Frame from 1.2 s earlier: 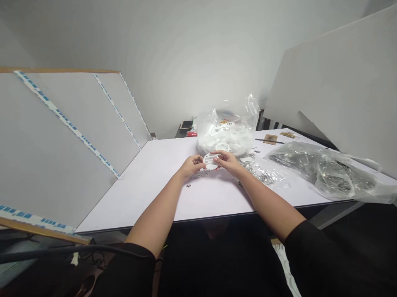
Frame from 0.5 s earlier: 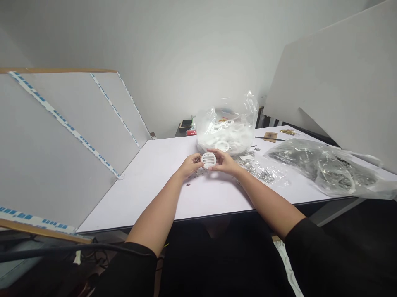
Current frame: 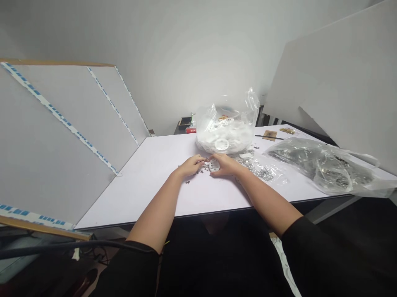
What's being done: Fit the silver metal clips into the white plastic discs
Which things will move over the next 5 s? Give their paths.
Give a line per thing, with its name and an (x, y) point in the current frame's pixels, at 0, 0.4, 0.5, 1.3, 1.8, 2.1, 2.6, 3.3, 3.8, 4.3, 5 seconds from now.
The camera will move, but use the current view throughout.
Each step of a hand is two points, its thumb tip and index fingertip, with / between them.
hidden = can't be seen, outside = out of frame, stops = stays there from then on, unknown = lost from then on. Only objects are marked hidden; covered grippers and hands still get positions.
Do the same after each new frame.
left hand: (204, 163)/(209, 162) (206, 168)/(211, 169) (207, 169)/(212, 170) (206, 170)/(211, 171) (203, 171)/(208, 173) (205, 171)/(208, 173) (206, 170)/(209, 173) (203, 170)/(207, 173) (205, 170)/(208, 172) (211, 163)/(211, 159) (209, 159)/(207, 163)
right hand: (211, 174)/(208, 161) (214, 174)/(209, 163) (213, 174)/(208, 163) (213, 175)/(209, 164) (213, 174)/(211, 166) (212, 174)/(211, 166) (213, 174)/(211, 166) (213, 174)/(211, 166) (213, 174)/(212, 166) (208, 158)/(213, 156) (212, 151)/(207, 161)

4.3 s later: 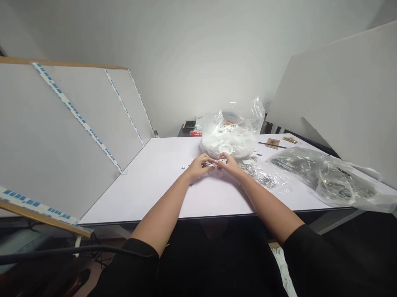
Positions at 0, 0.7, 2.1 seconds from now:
white plastic disc: (215, 163) (216, 163) (243, 185)
left hand: (215, 167)/(215, 163) (214, 163)/(212, 166) (197, 155)/(197, 159)
right hand: (213, 161)/(217, 160) (217, 155)/(211, 165) (223, 147)/(225, 147)

